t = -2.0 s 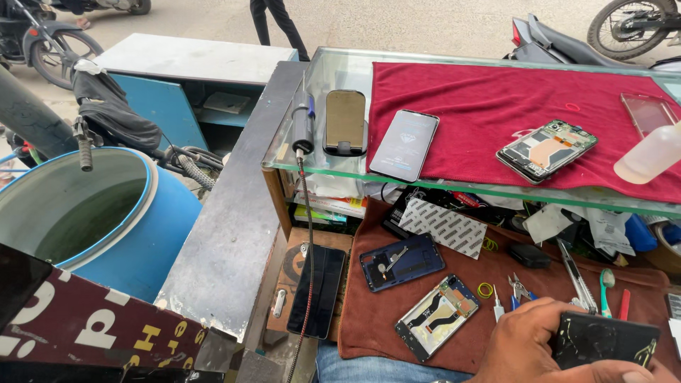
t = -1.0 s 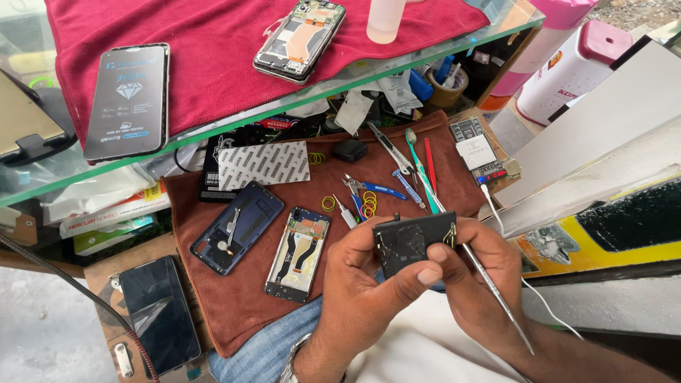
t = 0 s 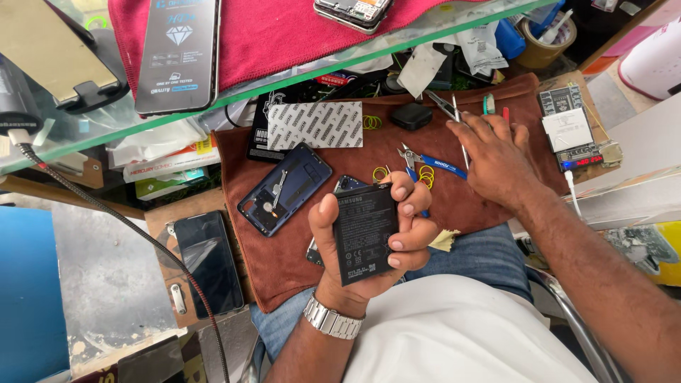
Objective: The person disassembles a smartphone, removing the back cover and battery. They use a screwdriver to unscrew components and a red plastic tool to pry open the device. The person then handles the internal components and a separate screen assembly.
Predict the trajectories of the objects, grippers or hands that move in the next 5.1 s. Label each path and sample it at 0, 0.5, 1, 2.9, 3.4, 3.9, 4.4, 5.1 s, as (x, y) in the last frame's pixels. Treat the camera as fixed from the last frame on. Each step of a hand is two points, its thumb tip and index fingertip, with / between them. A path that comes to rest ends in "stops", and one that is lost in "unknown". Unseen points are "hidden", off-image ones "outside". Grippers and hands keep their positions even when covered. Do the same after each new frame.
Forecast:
black phone battery: (367, 232) (426, 209) (430, 215) hidden hidden hidden hidden hidden
silver precision screwdriver: (404, 185) (404, 185) (404, 185) (404, 185) (401, 209) (368, 175) (351, 189) (339, 191)
left hand: (323, 193)/(391, 197) (427, 195)/(422, 181) (434, 199)/(436, 191) (366, 219)/(339, 184) (370, 233)/(341, 185) (365, 237)/(349, 203) stops
right hand: (476, 158)/(454, 125) (449, 212)/(428, 196) (446, 218)/(436, 206) unknown

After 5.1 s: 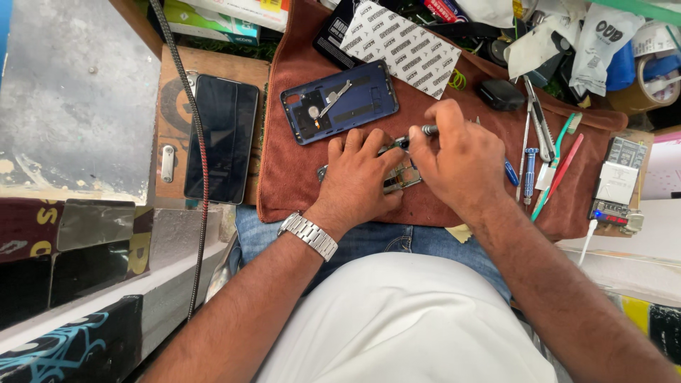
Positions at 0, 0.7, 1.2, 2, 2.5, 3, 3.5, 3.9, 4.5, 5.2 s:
silver precision screwdriver: (420, 133) (419, 139) (426, 143) (448, 147) (459, 146) (443, 142) (430, 132) (438, 137) (454, 145) (452, 152)
left hand: (395, 193)/(401, 155) (395, 194)/(400, 156) (397, 168)/(388, 139) (398, 160)/(396, 144) (328, 111)/(325, 103) (324, 117)/(320, 110) (327, 118)/(323, 103) (309, 93)/(305, 87) (384, 154)/(385, 141) (334, 103)/(330, 99)
right hand: (414, 136)/(425, 113) (425, 151)/(430, 128) (422, 152)/(437, 134) (440, 150)/(468, 136) (452, 147)/(479, 136) (435, 143)/(454, 135) (427, 132)/(439, 111) (446, 148)/(446, 120) (461, 166)/(468, 133) (446, 155)/(468, 144)

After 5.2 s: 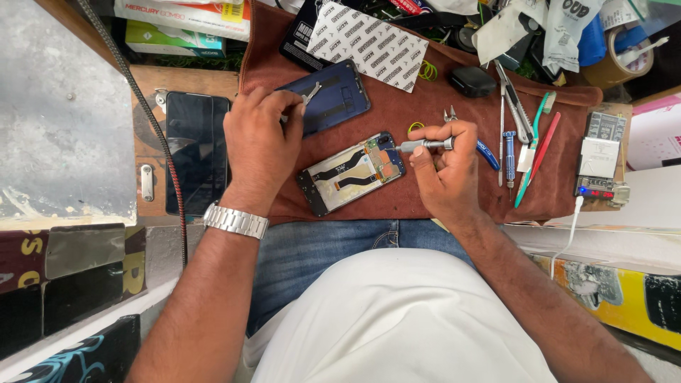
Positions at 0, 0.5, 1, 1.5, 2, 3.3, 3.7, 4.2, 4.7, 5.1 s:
silver precision screwdriver: (424, 145) (410, 150) (408, 148) (406, 150) (415, 154) (418, 146) (411, 142) (413, 143) (413, 143) (424, 149)
left hand: (303, 109)/(299, 106) (301, 114)/(297, 112) (303, 129)/(299, 127) (339, 145)/(335, 141) (375, 171)/(369, 151) (310, 120)/(306, 116) (301, 122)/(305, 112) (348, 152)/(351, 135) (377, 176)/(368, 137) (382, 172)/(375, 144)
right hand: (418, 148)/(437, 135) (403, 152)/(415, 143) (410, 158)/(414, 133) (408, 163)/(413, 143) (417, 170)/(430, 149) (413, 147)/(425, 141) (410, 151)/(414, 133) (414, 154)/(417, 134) (416, 155)/(418, 138) (421, 156)/(439, 140)

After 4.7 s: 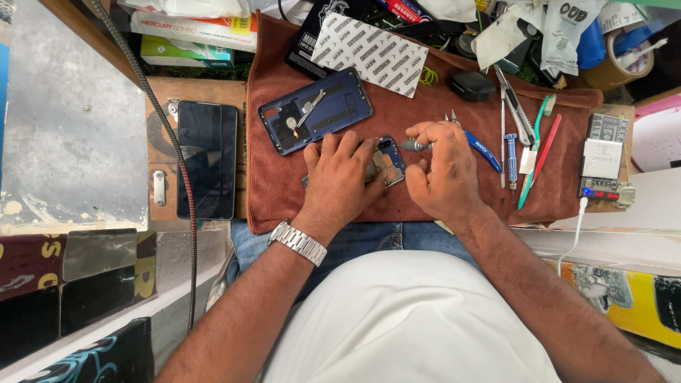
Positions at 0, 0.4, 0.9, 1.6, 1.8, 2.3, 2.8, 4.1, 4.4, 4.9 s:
silver precision screwdriver: (416, 146) (427, 151) (436, 144) (430, 146) (427, 148) (423, 141) (414, 154) (418, 154) stops
left hand: (381, 179)/(371, 141) (387, 175)/(379, 148) (384, 150)/(395, 140) (388, 153)/(394, 131) (387, 157)/(391, 136) (396, 155)/(391, 131) (317, 96)/(306, 101) (243, 102)/(216, 73) (197, 184)/(154, 88) (223, 133)/(179, 81)
right hand: (420, 158)/(421, 140) (425, 158)/(442, 142) (428, 146)/(445, 134) (421, 150)/(436, 142) (416, 150)/(431, 143) (409, 149)/(423, 132) (419, 168)/(421, 147) (421, 166)/(426, 150) (419, 167)/(427, 147) (413, 167)/(428, 146)

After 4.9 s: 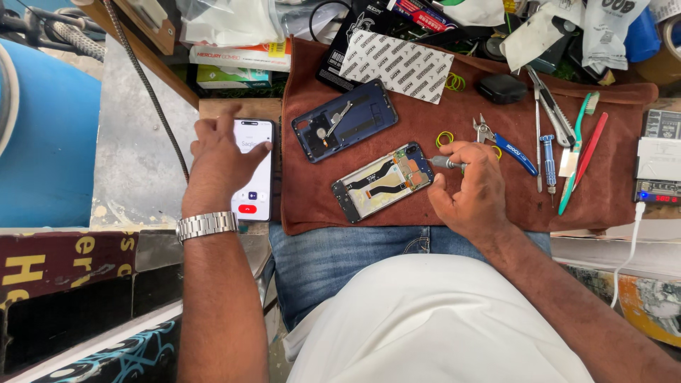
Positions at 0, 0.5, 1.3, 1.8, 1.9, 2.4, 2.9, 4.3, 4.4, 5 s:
silver precision screwdriver: (446, 162) (450, 161) (454, 171) (448, 171) (441, 171) (440, 172) (437, 172) (459, 174) stops
left hand: (267, 152)/(233, 111) (264, 154)/(250, 150) (407, 170)/(406, 167) (354, 134)/(348, 132) (354, 134)/(348, 132) (395, 161)/(396, 146) (422, 193)/(429, 168) (426, 177)/(424, 173) (423, 176)/(423, 172) (421, 177)/(419, 169)
right hand: (440, 177)/(453, 156) (443, 169)/(458, 154) (452, 170)/(468, 163) (443, 172)/(456, 166) (439, 172)/(451, 167) (438, 178)/(443, 163) (435, 177)/(443, 164) (463, 184)/(470, 167) (458, 182)/(469, 166) (454, 181)/(466, 170)

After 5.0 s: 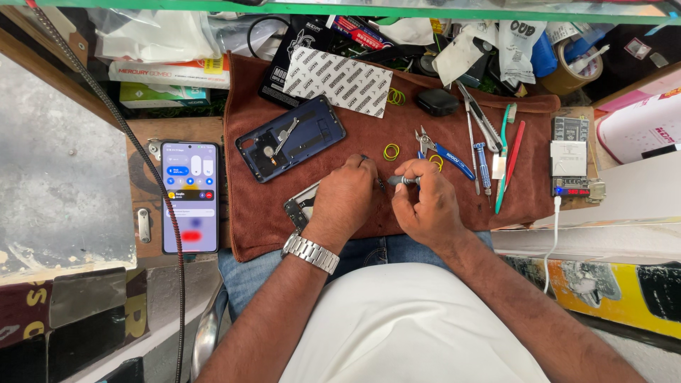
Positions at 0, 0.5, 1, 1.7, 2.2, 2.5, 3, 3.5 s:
right hand: (400, 186)/(410, 176) (392, 181)/(400, 175) (401, 188)/(403, 169) (404, 189)/(404, 171) (403, 190)/(409, 173) (409, 182)/(423, 168) stops

